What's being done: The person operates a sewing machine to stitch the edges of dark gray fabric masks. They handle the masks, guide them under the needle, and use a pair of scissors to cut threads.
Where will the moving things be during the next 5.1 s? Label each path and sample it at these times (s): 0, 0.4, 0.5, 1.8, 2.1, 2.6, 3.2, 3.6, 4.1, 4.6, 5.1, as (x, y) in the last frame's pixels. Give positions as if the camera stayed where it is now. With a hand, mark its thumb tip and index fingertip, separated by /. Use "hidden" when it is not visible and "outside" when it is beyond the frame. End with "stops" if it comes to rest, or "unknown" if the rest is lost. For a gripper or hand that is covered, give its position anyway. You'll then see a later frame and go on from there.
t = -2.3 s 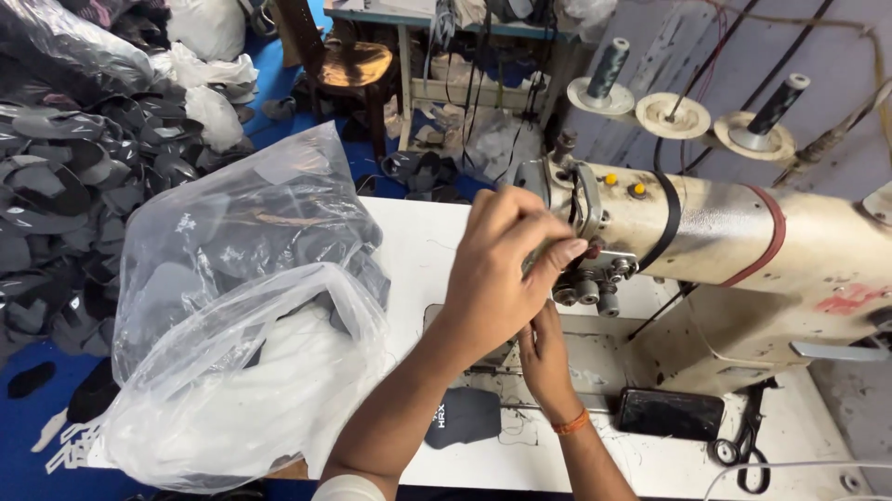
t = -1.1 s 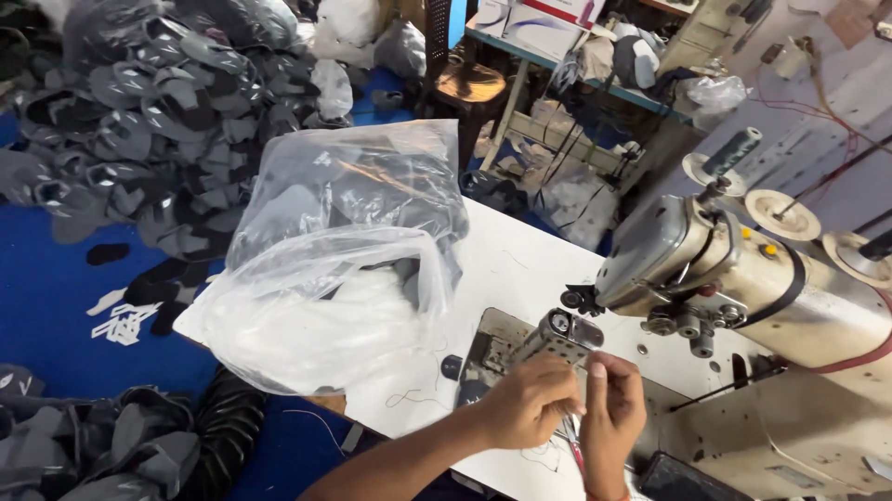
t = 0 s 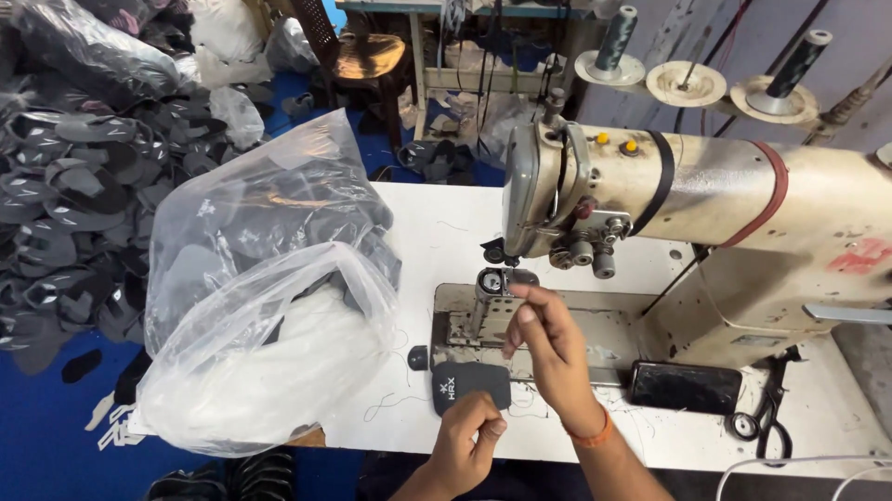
thin dark sewing thread: (505, 348) (493, 396) (486, 390) (482, 357) (517, 294) (494, 289) (503, 334) (514, 368) (469, 357) (526, 279) (514, 366)
left hand: (505, 418)/(491, 426) (500, 433)/(488, 440) (489, 409)/(480, 415) (467, 348)/(478, 337) (505, 295)/(518, 292) (475, 347)/(467, 354) (486, 379)/(478, 391) (505, 389)/(480, 407) (440, 401)/(422, 418) (523, 288)/(537, 279) (490, 397)/(505, 387)
right hand: (524, 317)/(515, 294) (501, 376)/(490, 369) (504, 388)/(494, 380) (484, 393)/(478, 386) (493, 374)/(492, 363) (544, 249)/(532, 235) (538, 243)/(526, 226) (566, 232)/(535, 217) (495, 337)/(491, 328) (467, 437)/(470, 438) (530, 273)/(519, 259)

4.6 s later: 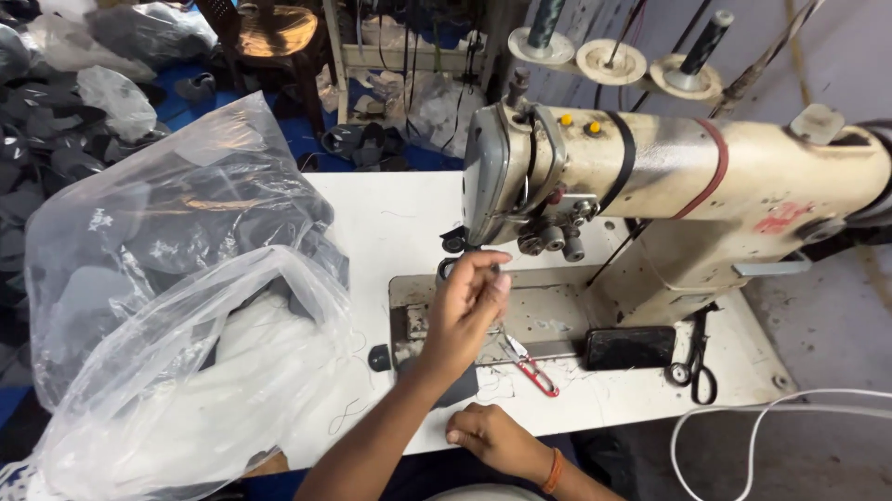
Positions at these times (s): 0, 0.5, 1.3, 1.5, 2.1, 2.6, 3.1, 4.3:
red-handled thread snips: (531, 367) (531, 367) (531, 367) (531, 367) (531, 367) hidden hidden (505, 390)
thin dark sewing thread: (505, 276) (496, 363) (465, 262) (465, 263) (422, 210) (424, 349) (455, 324) (453, 343)
left hand: (503, 286)/(515, 274) (476, 399)/(490, 386) (458, 270)/(461, 274) (460, 265)/(461, 272) (409, 200)/(413, 205) (403, 365)/(408, 362) (425, 355)/(434, 333) (449, 349)/(448, 344)
right hand: (452, 439)/(454, 439) (514, 271)/(501, 258) (548, 232)/(545, 227) (539, 222)/(541, 218) (553, 223)/(543, 217) (477, 352)/(465, 332) (491, 347)/(476, 331) (505, 384)/(499, 382)

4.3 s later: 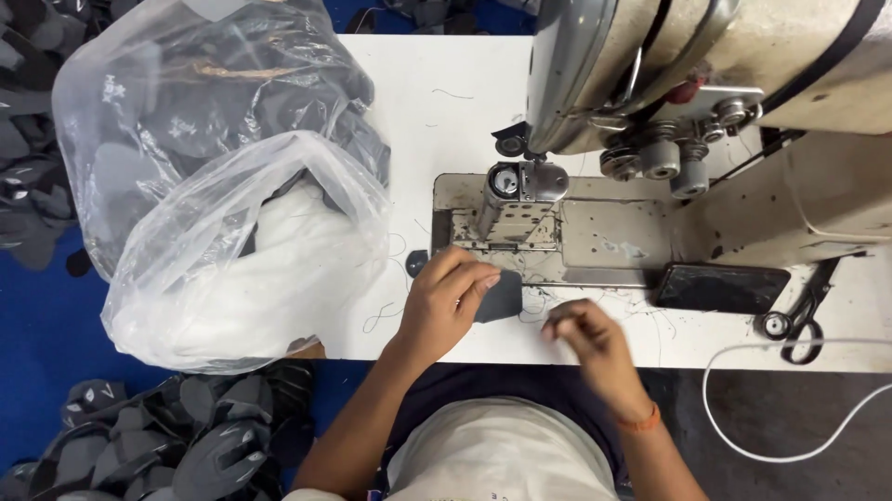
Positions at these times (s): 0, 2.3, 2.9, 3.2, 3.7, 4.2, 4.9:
red-handled thread snips: (556, 326) (592, 303) stops
thin dark sewing thread: (499, 273) (526, 153) (537, 146) (519, 141) (530, 144) stops
left hand: (494, 280)/(493, 273) (519, 169)/(529, 152) (542, 148)/(557, 153) (537, 139)/(539, 157) (534, 140)/(545, 152) (540, 141)/(549, 145) (532, 139)/(540, 144)

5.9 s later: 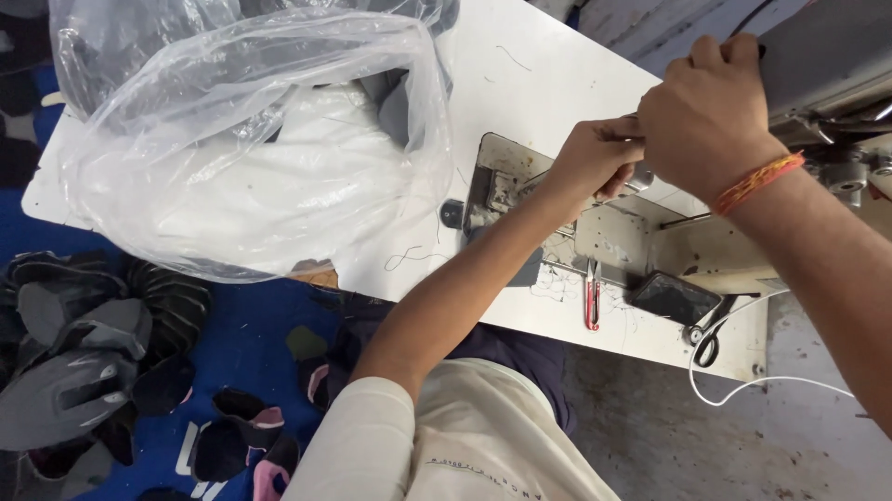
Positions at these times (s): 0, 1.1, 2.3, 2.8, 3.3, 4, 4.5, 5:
thin dark sewing thread: hidden (630, 113) (522, 313) (607, 308) (647, 284) (647, 233) (646, 201) (629, 152)
left hand: (643, 145)/(657, 135) (635, 127)/(637, 125) (524, 318)/(522, 305) (599, 306)/(602, 303) (640, 290)/(645, 284) (618, 410)/(645, 408) (627, 216)/(640, 207) (611, 169)/(619, 148)
right hand: (661, 133)/(680, 119) (663, 110)/(677, 112) (517, 330)/(522, 334) unknown

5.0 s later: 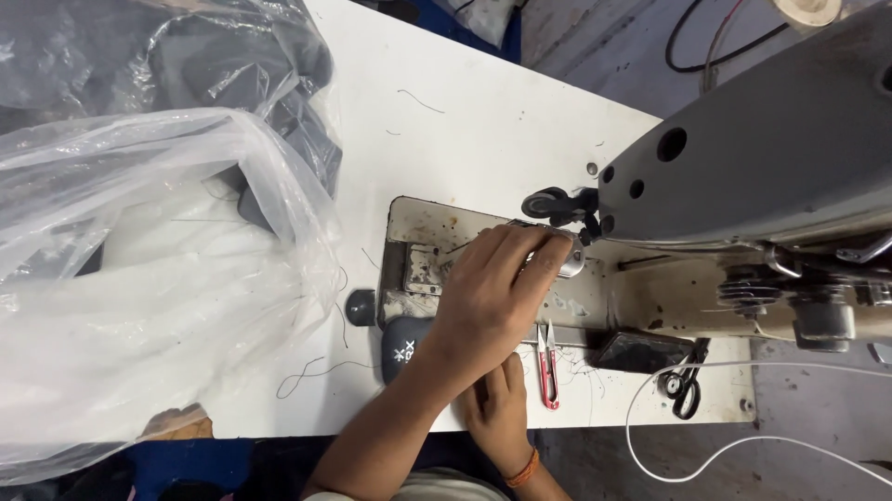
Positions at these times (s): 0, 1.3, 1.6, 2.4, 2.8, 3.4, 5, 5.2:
thin dark sewing thread: (574, 239) (574, 234) (577, 230) (589, 241) (559, 379) (496, 483) hidden hidden
left hand: (555, 260)/(561, 239) (551, 249)/(563, 227) (558, 248)/(566, 225) (574, 250)/(584, 230) (542, 402)/(554, 388) outside (436, 334)/(435, 320) (438, 335)/(436, 318)
right hand: (465, 379)/(477, 349) (463, 381)/(474, 351) (470, 377)/(476, 367) (592, 242)/(592, 240) (549, 402)/(559, 397) outside unknown

